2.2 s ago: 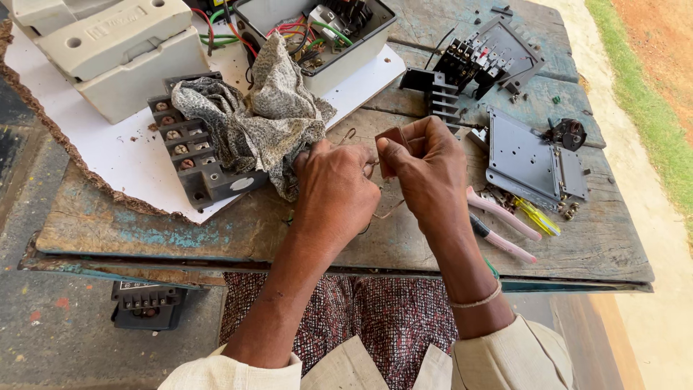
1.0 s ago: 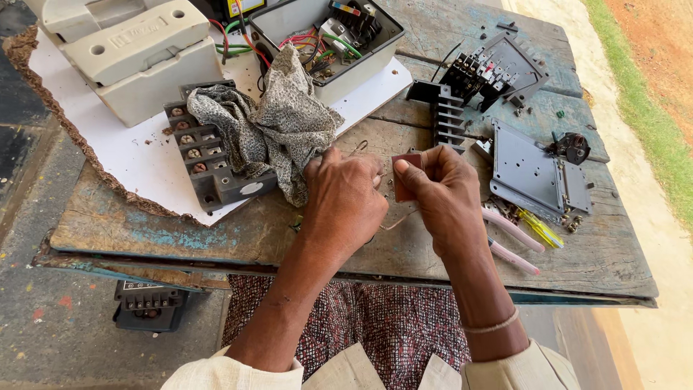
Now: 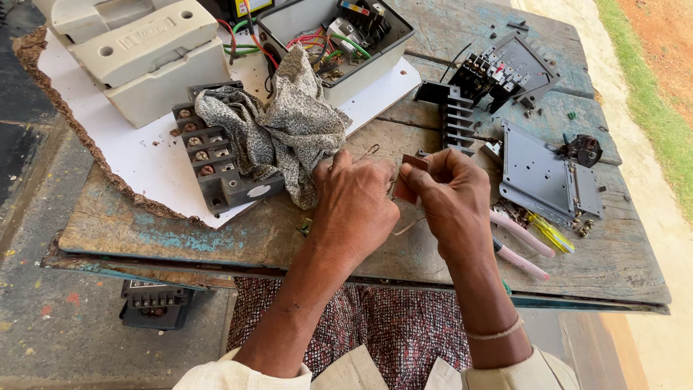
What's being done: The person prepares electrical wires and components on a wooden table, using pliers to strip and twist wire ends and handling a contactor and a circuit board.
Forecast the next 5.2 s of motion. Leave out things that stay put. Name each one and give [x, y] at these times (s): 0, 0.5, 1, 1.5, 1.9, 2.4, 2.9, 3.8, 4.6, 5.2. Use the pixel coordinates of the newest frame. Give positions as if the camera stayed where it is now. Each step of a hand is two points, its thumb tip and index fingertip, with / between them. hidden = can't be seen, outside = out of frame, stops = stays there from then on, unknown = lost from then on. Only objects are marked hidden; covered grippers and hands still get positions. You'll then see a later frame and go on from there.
small reddish-brown sandpaper piece: [412, 177] [409, 180] [458, 169] [419, 181] [414, 176] [413, 189] [414, 182] [415, 178] [414, 175] [412, 170]
left hand: [381, 192]/[386, 190] [378, 194]/[386, 190] [380, 195]/[393, 181] [391, 190]/[394, 197] [389, 194]/[399, 189] [395, 183]/[395, 179] [392, 190]/[393, 186] [389, 189]/[392, 189] [383, 196]/[389, 200] [383, 199]/[396, 190]
right hand: [408, 167]/[414, 172] [405, 169]/[412, 172] [453, 159]/[453, 155] [415, 166]/[422, 168] [411, 160]/[418, 166] [408, 173]/[413, 179] [411, 167]/[415, 173] [410, 164]/[416, 171] [407, 159]/[415, 171] [405, 160]/[415, 171]

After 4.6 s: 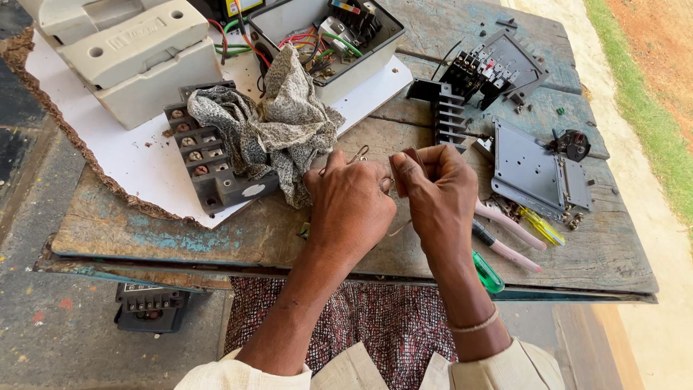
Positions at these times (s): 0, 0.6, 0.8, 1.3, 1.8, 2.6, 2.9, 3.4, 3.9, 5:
small reddish-brown sandpaper piece: [405, 170] [403, 166] [405, 180] [408, 185] [406, 170] [462, 201] [445, 204] [421, 181] [425, 195] [424, 197]
black coil component with copper wire leads: [340, 191] [340, 192] [340, 191] [338, 189] [338, 192] [327, 178] [344, 180] [347, 191] stops
left hand: [376, 192]/[381, 196] [376, 195]/[388, 186] [385, 192]/[385, 190] [380, 187]/[386, 183] [379, 190]/[385, 188] [373, 193]/[384, 187] [394, 188]/[391, 190] [403, 198]/[406, 196] [399, 198]/[400, 188] [399, 196]/[402, 189]
right hand: [398, 155]/[406, 166] [396, 156]/[406, 166] [394, 164]/[404, 174] [399, 173]/[412, 181] [398, 156]/[406, 167] [468, 189]/[456, 188] [453, 191]/[439, 192] [422, 167]/[421, 175] [418, 179]/[424, 186] [421, 186]/[429, 198]

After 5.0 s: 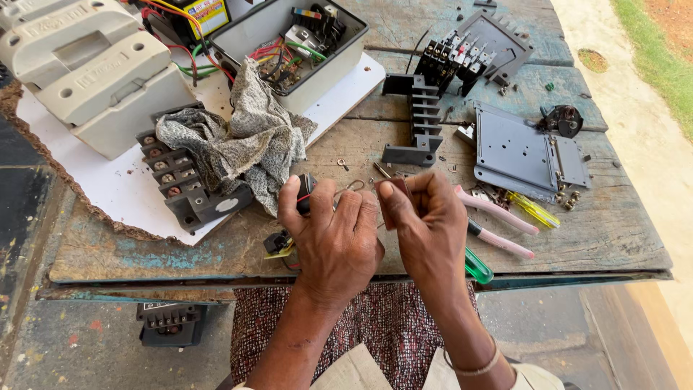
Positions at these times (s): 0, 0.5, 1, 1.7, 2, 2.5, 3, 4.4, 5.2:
small reddish-brown sandpaper piece: [393, 199] [391, 185] [391, 184] [396, 186] [395, 189] [394, 186] [395, 197] [391, 206] [398, 187]
right hand: [388, 189]/[398, 200] [387, 176]/[401, 189] [381, 176]/[399, 191] [394, 176]/[406, 192] [393, 180]/[405, 194] [393, 175]/[403, 186] [391, 186]/[401, 193] [385, 195]/[398, 199] [394, 175]/[401, 184]

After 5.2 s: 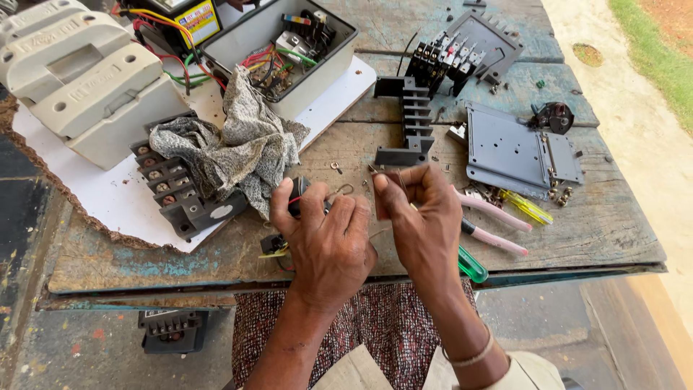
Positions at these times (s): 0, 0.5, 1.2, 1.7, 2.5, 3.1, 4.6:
small reddish-brown sandpaper piece: [388, 192] [387, 189] [417, 176] [405, 211] [371, 193] [359, 159] [381, 189]
black coil component with copper wire leads: [303, 204] [303, 205] [302, 204] [301, 205] [329, 221] [303, 195] [293, 194]
left hand: [352, 211]/[360, 200] [354, 211]/[360, 204] [353, 215]/[363, 200] [349, 216]/[358, 197] [309, 185]/[313, 162] [314, 203]/[289, 134] [327, 198]/[339, 196]
right hand: [383, 180]/[391, 189] [383, 175]/[392, 188] [412, 162]/[421, 172] [399, 193]/[393, 189] [359, 176]/[362, 192] [350, 156]/[346, 159] [380, 174]/[371, 169]

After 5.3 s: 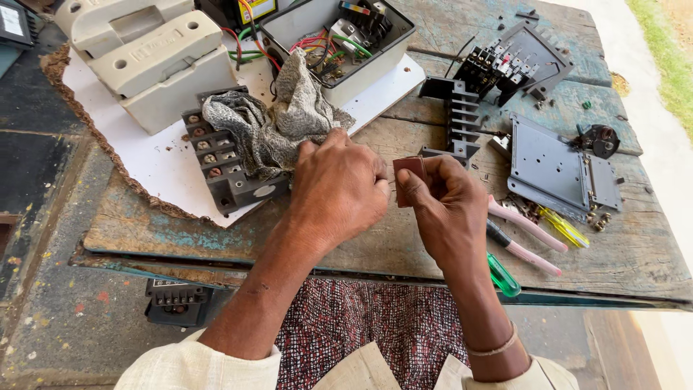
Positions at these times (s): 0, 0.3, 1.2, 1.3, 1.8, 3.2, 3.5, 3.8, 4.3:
left hand: [377, 186]/[374, 195] [383, 189]/[376, 187] [380, 187]/[378, 181] [379, 185]/[377, 182] [381, 187]/[377, 182] [381, 189]/[376, 186] [381, 189]/[373, 192] [379, 190]/[375, 186] [381, 188]/[373, 184]

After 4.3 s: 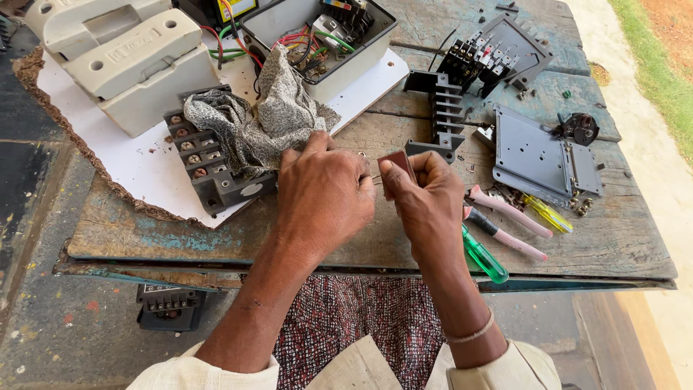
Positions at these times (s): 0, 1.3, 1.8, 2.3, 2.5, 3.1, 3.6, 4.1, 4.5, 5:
small reddish-brown sandpaper piece: [395, 171] [399, 168] [454, 164] [407, 178] [402, 170] [406, 162] [409, 159] [410, 156] [410, 164] [407, 164]
black coil component with copper wire leads: [324, 178] [326, 175] [328, 165] [322, 163] [315, 159] [328, 145] [331, 147] [333, 143] [328, 140] [329, 146]
left hand: [369, 182]/[360, 179] [366, 179]/[358, 180] [368, 182]/[358, 178] [367, 189]/[360, 181] [368, 184]/[364, 185] [377, 188]/[374, 173] [379, 186]/[379, 175] [382, 187]/[378, 176] [378, 180]/[375, 174] [379, 186]/[380, 179]
right hand: [386, 162]/[395, 172] [388, 161]/[395, 174] [445, 156]/[470, 137] [402, 165]/[400, 174] [393, 155]/[399, 168] [394, 149]/[404, 164] [400, 145]/[409, 157] [399, 144]/[408, 159] [397, 152]/[409, 163] [397, 150]/[405, 166]

